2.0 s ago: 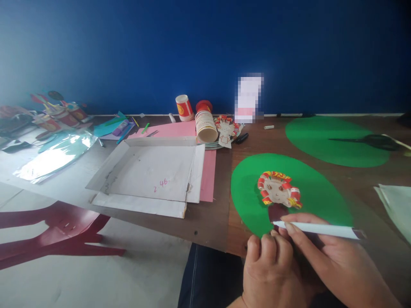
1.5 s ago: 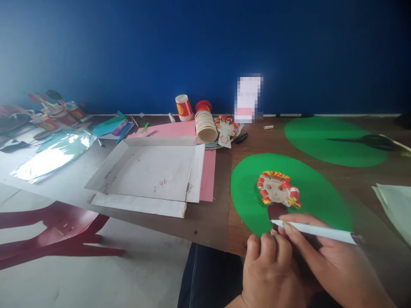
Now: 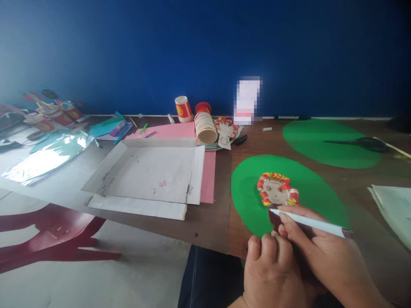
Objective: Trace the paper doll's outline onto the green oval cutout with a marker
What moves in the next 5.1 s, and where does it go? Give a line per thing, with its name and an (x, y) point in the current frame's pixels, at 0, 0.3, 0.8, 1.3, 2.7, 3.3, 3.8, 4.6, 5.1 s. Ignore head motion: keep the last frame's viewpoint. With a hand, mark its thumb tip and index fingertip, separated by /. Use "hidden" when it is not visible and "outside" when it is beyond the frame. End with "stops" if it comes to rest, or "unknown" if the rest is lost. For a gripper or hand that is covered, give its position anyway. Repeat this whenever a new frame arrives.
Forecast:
left hand: (307, 253)/(285, 227) (314, 255)/(286, 228) (307, 251)/(285, 229) (294, 247)/(283, 228) (291, 250)/(285, 228) (297, 251)/(288, 222) (297, 250)/(289, 221) stops

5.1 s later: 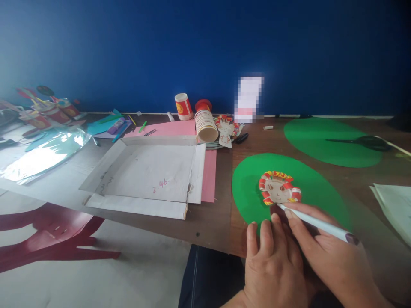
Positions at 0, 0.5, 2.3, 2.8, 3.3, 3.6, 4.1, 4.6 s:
white marker with maroon end: (316, 222) (316, 223) (333, 258) (329, 256) (325, 255) (328, 255) (336, 260) (334, 260)
left hand: (302, 248)/(288, 219) (303, 250)/(290, 221) (289, 242)/(283, 226) (288, 241)/(280, 225) (286, 242)/(281, 225) (295, 252)/(284, 225) (316, 257)/(294, 227) (326, 266)/(294, 227)
right hand: (293, 211)/(285, 208) (291, 209)/(283, 209) (309, 250)/(297, 231) unknown

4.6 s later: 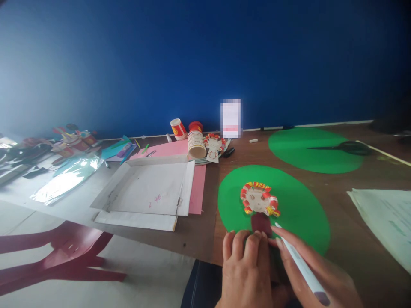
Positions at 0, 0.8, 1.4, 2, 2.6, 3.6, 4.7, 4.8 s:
left hand: (295, 271)/(269, 235) (296, 270)/(269, 235) (294, 269)/(269, 235) (290, 265)/(268, 235) (294, 269)/(269, 236) (292, 269)/(269, 235) (285, 267)/(268, 234) (286, 268)/(267, 234)

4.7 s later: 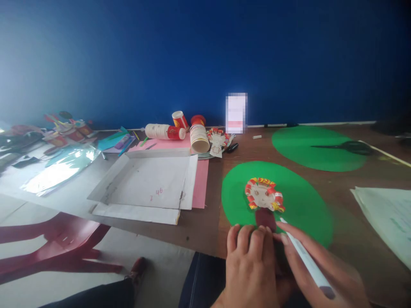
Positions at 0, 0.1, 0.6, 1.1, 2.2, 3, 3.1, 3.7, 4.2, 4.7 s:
white marker with maroon end: (306, 258) (306, 257) (306, 257) (306, 258) (319, 266) (319, 267) (320, 267) (346, 251) (294, 180) (284, 186)
left hand: (289, 262)/(272, 229) (290, 262)/(272, 229) (297, 264)/(273, 229) (299, 264)/(273, 228) (304, 269)/(271, 228) (297, 265)/(272, 228) (296, 266)/(271, 227) (306, 272)/(272, 229) (315, 276)/(270, 228) (315, 273)/(272, 229)
right hand: (289, 243)/(281, 228) (288, 241)/(280, 227) (290, 243)/(281, 228) (289, 243)/(280, 228) (296, 247)/(292, 231) (296, 247)/(289, 233) (296, 248)/(290, 233) (311, 231)/(303, 220) (270, 178)/(282, 169) (266, 187)/(272, 177)

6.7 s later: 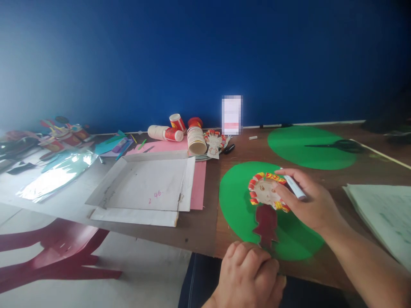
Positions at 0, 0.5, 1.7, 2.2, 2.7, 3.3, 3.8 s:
white marker with maroon end: (293, 186) (307, 182) (323, 176) stops
paper doll with maroon body: (266, 205) (280, 204) (298, 197) stops
left hand: (282, 269)/(278, 265) (282, 267)/(277, 264) (273, 257)/(278, 265) (275, 259)/(278, 262) (272, 260)/(280, 265) (274, 271)/(286, 285) (280, 279)/(286, 290)
right hand: (276, 183)/(276, 174) (287, 180)/(286, 173) (305, 174)/(305, 171) stops

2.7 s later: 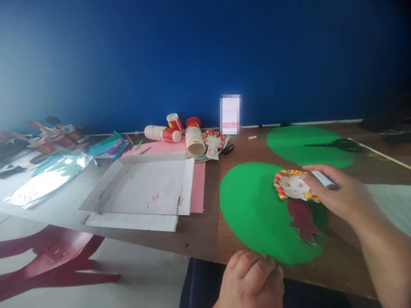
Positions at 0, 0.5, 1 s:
left hand: (276, 265)/(283, 270) (279, 277)/(291, 292) (286, 286)/(291, 297)

